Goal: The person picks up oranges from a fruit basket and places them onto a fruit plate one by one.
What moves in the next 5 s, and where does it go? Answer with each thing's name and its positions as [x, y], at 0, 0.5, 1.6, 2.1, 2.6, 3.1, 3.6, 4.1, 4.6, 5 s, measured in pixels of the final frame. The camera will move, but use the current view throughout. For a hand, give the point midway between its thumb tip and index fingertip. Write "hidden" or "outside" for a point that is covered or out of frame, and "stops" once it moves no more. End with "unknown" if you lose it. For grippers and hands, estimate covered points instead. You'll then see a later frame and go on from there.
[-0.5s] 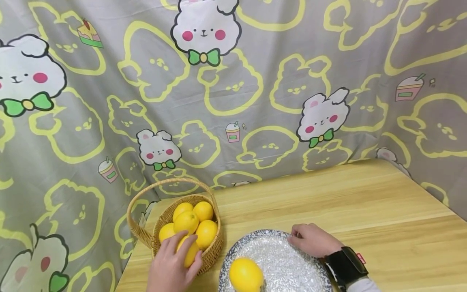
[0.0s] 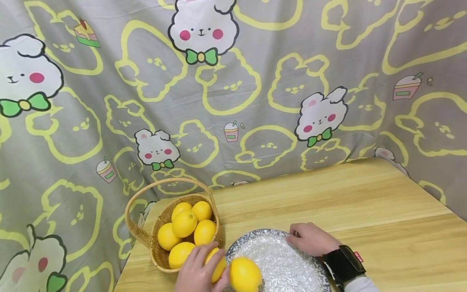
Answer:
yellow orange: [245, 275] [254, 266] stops
yellow orange: [214, 264] [226, 268] [236, 279] [237, 277] [236, 277] [235, 278] [235, 280] stops
left hand: [230, 260] [243, 265] [252, 271] [256, 270] [259, 270] [258, 271] [257, 273] [256, 273] [256, 279] [249, 278]

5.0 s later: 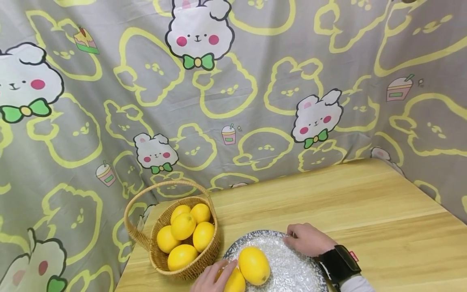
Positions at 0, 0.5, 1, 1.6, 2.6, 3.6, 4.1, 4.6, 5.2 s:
left hand: [247, 278] [234, 271] [204, 260] [198, 258] [200, 248] stops

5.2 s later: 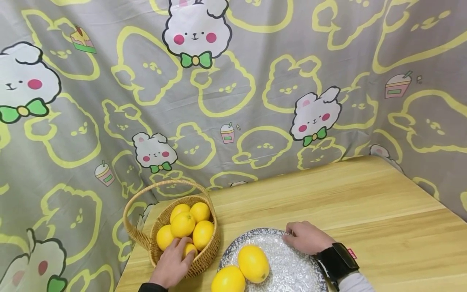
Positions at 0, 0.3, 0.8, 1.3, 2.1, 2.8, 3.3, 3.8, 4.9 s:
yellow orange: [185, 254] [185, 253] [186, 252] [186, 252] [183, 251] [181, 250] [179, 250] [175, 249] [166, 247]
left hand: [199, 249] [198, 248] [197, 241] [196, 240] [191, 237] [185, 236] [180, 236] [176, 235] [161, 234]

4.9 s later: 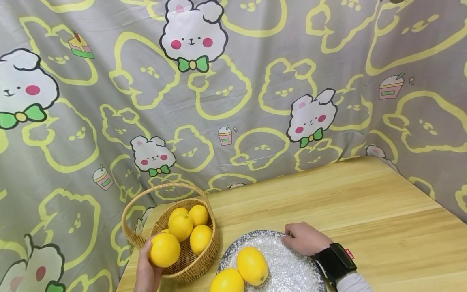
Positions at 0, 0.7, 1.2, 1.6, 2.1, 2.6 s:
left hand: [160, 237] [169, 240] [170, 242] stops

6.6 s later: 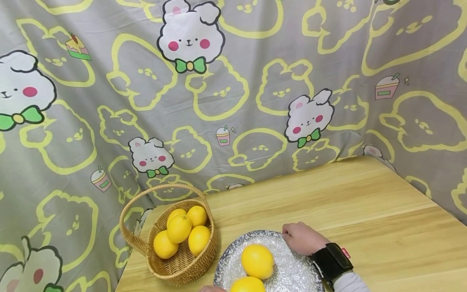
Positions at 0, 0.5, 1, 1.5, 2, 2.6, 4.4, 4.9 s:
yellow orange: [247, 287] [254, 287] [262, 286] [271, 285] [273, 287] [274, 288] [270, 287] [270, 287]

